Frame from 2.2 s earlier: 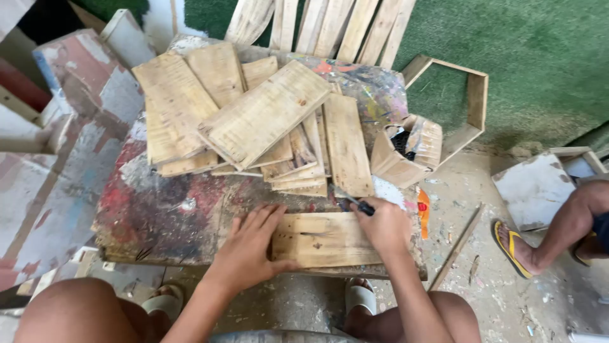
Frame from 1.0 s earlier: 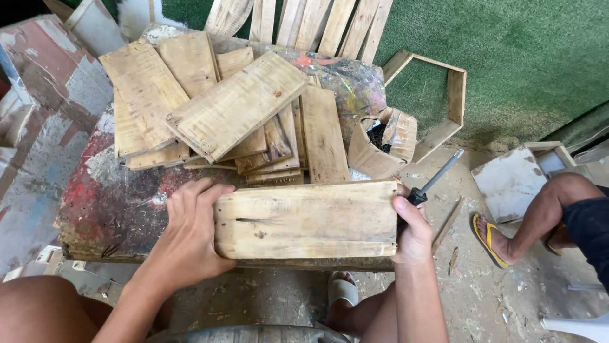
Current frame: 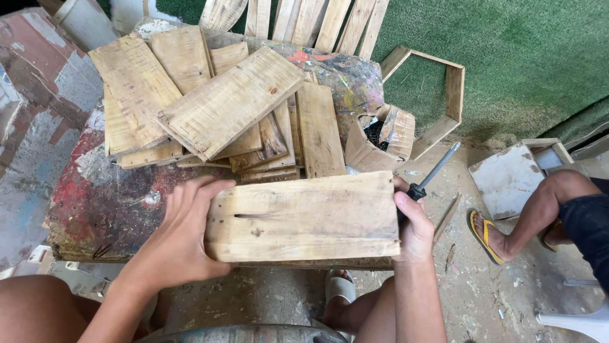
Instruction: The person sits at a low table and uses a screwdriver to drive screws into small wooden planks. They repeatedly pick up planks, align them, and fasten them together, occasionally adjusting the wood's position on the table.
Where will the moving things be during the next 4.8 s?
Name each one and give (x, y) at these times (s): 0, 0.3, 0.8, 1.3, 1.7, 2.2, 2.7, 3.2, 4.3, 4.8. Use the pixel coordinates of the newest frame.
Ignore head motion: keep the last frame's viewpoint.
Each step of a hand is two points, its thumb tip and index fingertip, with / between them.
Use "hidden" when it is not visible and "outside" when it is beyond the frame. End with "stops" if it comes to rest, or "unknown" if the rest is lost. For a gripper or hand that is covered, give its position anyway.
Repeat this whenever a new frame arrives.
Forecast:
light wooden plank with a dark crack: (302, 218) (302, 211) (313, 193) (316, 191) (314, 195) (284, 203) (275, 199) (275, 204) (29, 202) (120, 209)
black-handled screwdriver: (419, 189) (404, 184) (426, 181) (422, 180) (419, 179) (405, 179) (409, 179) (420, 183) (412, 182) (287, 215)
left hand: (229, 270)/(231, 185) (227, 255)/(246, 263) (208, 222)/(218, 192) (214, 214)/(222, 190) (216, 214)/(222, 179) (225, 209)/(224, 208) (227, 212)/(220, 211) (229, 217)/(225, 206) outside (47, 242)/(53, 226)
right hand: (400, 198)/(389, 183) (398, 178)/(382, 191) (404, 176)/(403, 182) (402, 174)/(402, 192) (395, 175)/(396, 172) (383, 180)/(377, 184) (389, 179)/(383, 182) (403, 180)/(395, 184) (399, 180)/(392, 186) (283, 224)/(278, 212)

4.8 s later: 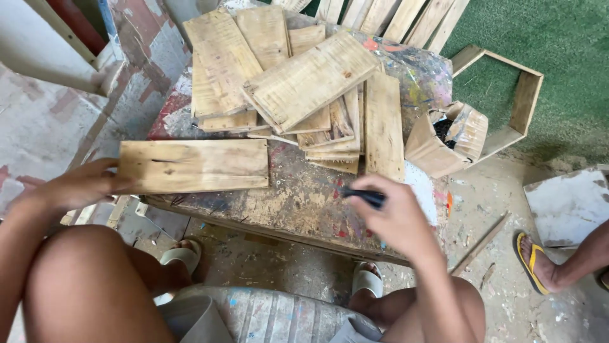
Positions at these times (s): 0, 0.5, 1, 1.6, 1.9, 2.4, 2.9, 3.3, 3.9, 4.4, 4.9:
black-handled screwdriver: (354, 193) (300, 173) (296, 173) (286, 163) (280, 159) (271, 150) (269, 155) (267, 159) (265, 164) (267, 166) (269, 168)
left hand: (138, 182)/(140, 170) (153, 177)/(135, 149) (159, 178)/(137, 149) (165, 180)/(141, 151) (161, 180)/(139, 151) (163, 181)/(139, 155) (163, 176)/(139, 148) (169, 178)/(144, 148) (200, 176)/(183, 121) (274, 189)/(271, 185) (287, 184)/(286, 164)
right hand: (349, 201)/(345, 190) (292, 183)/(293, 184) (287, 183)/(287, 185) (272, 156)/(279, 163) (258, 167)/(270, 173) (243, 146)/(254, 148) (270, 177)/(265, 165) (267, 174)/(260, 154) (257, 176)/(246, 145) (272, 181)/(254, 177) (276, 165)/(267, 155)

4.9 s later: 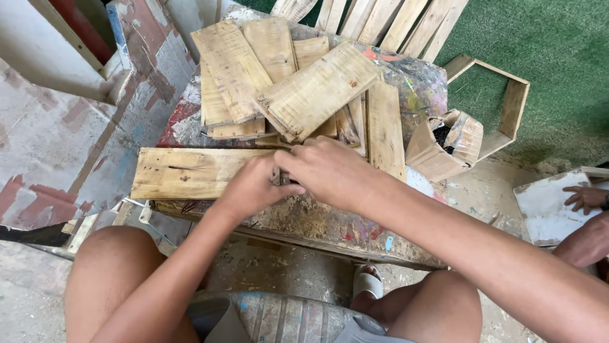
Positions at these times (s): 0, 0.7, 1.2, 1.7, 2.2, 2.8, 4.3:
black-handled screwdriver: (285, 177) (285, 174) (287, 172) (293, 168) (295, 175) hidden (295, 160)
left hand: (301, 191)/(299, 173) (295, 186)/(288, 180) (289, 181)/(293, 176) (289, 192)/(288, 177) (282, 185)/(289, 180) (310, 194)/(309, 190) (289, 188)/(289, 186)
right hand: (292, 174)/(282, 165) (290, 129)/(296, 174) (307, 130)/(292, 154) (268, 141)/(272, 147) (266, 157)/(274, 183) (264, 163)/(284, 188) (273, 137)/(271, 155)

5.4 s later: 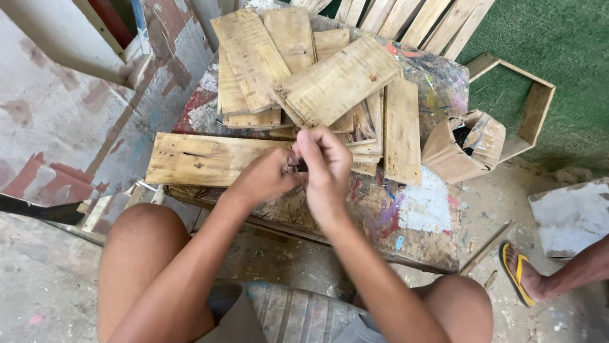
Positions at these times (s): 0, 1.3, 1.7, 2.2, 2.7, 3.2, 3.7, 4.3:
black-handled screwdriver: (300, 166) hidden hidden hidden hidden (312, 168) (306, 165) (323, 157)
left hand: (307, 184)/(306, 174) (280, 156)/(280, 119) (277, 151)/(279, 114) (281, 150)/(282, 117) (283, 149)/(285, 122) (281, 150)/(284, 123) (292, 161)/(302, 148) (288, 161)/(299, 145)
right hand: (302, 133)/(297, 153) (295, 167)/(292, 154) (296, 173)/(295, 155) (288, 166)/(304, 154) (298, 169)/(294, 147) (311, 168)/(301, 140) (292, 186)/(299, 154) (313, 158)/(320, 154)

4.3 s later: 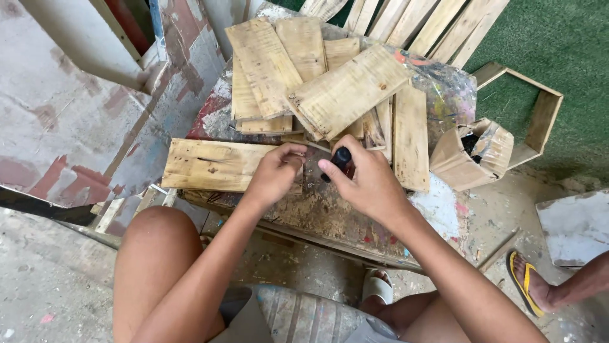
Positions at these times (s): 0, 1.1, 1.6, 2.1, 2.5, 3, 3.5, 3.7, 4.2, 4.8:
black-handled screwdriver: (336, 163) (318, 162) (327, 160) (320, 167) (318, 171) (316, 175) (317, 174) (317, 173) (308, 184) (311, 182)
left hand: (300, 166)/(311, 151) (290, 155)/(297, 141) (292, 154)/(298, 138) (292, 153)/(299, 138) (295, 157)/(301, 142) (294, 158)/(299, 143) (305, 201)/(307, 194) (308, 196)/(305, 191) (312, 194)/(313, 188) (311, 195)/(309, 187)
right hand: (326, 163)/(333, 160) (303, 156)/(325, 165) (319, 155)/(332, 147) (313, 164)/(319, 149) (334, 194)/(305, 188) (313, 182)/(318, 165) (300, 178)/(314, 145) (308, 178)/(308, 164) (314, 180)/(300, 159) (315, 178)/(308, 158)

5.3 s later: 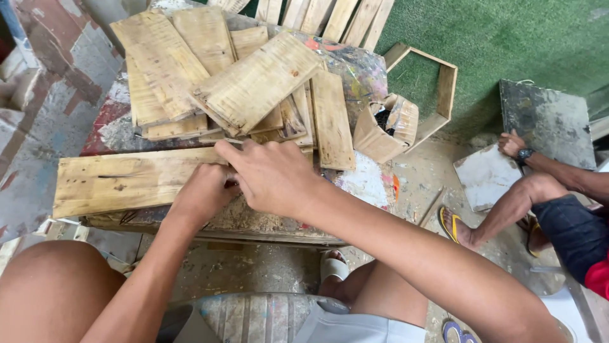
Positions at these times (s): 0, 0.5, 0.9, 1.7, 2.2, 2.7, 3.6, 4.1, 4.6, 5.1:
black-handled screwdriver: (231, 181) hidden hidden (231, 179) (333, 143) (371, 179) (423, 181) (366, 186) (357, 183) (355, 182)
left hand: (238, 194)/(239, 187) (240, 194)/(238, 191) (235, 194)/(238, 190) (237, 191)/(234, 188) (238, 187)/(238, 184) (216, 176)/(222, 183) (308, 200)/(306, 196) (292, 199)/(295, 186) (292, 197)/(293, 180) (290, 197)/(293, 181)
right hand: (238, 172)/(221, 148) (224, 170)/(233, 146) (220, 176)/(237, 160) (248, 183)/(218, 168) (350, 161)/(339, 140) (386, 195)/(388, 193) (432, 196)/(421, 193) (367, 184)/(369, 184) (361, 180)/(361, 185) (358, 178)/(359, 184)

